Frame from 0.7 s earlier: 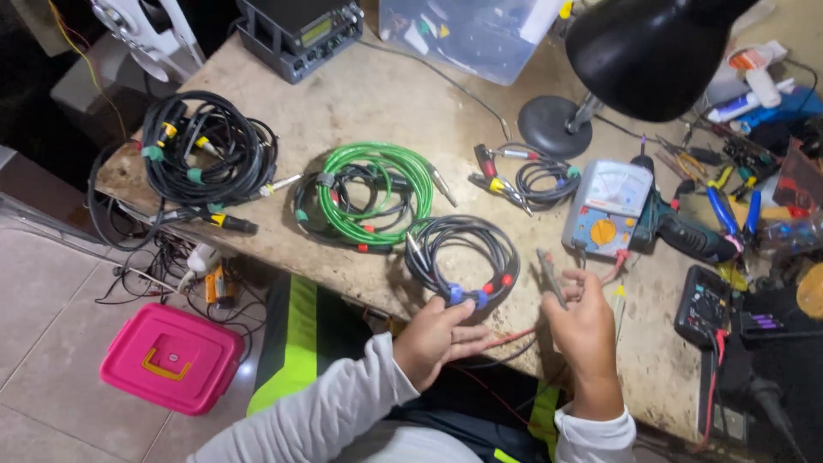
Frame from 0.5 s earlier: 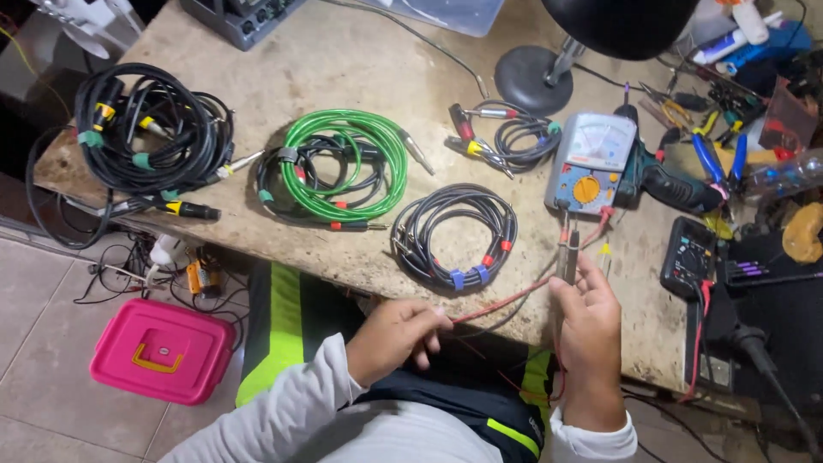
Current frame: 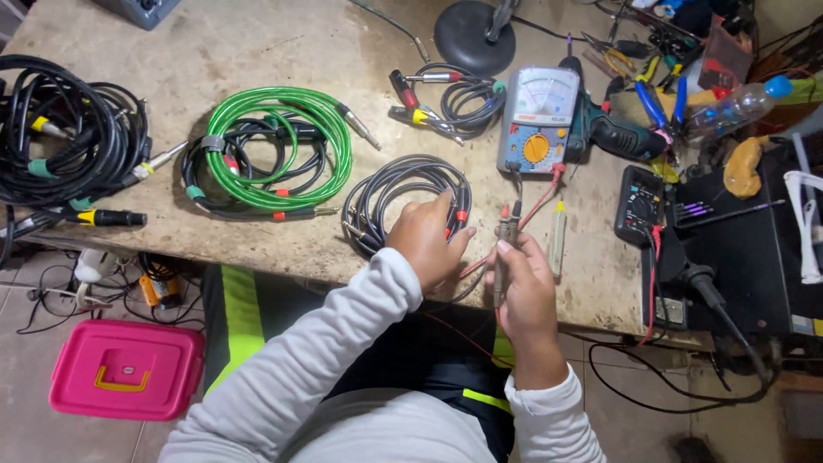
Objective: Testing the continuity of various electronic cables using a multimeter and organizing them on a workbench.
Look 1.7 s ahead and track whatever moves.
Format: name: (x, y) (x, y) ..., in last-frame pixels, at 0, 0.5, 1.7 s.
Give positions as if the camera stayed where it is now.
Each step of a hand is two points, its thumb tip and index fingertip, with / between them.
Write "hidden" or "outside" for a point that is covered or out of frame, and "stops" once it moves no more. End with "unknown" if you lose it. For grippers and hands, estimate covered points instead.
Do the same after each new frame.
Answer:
red and black multimeter test probes: (504, 253) (503, 203) (383, 216)
left hand: (467, 234)/(449, 193) (448, 238)/(457, 201) (353, 244)/(353, 207)
right hand: (500, 244)/(497, 233) (475, 208)/(475, 196) (377, 247)/(391, 238)

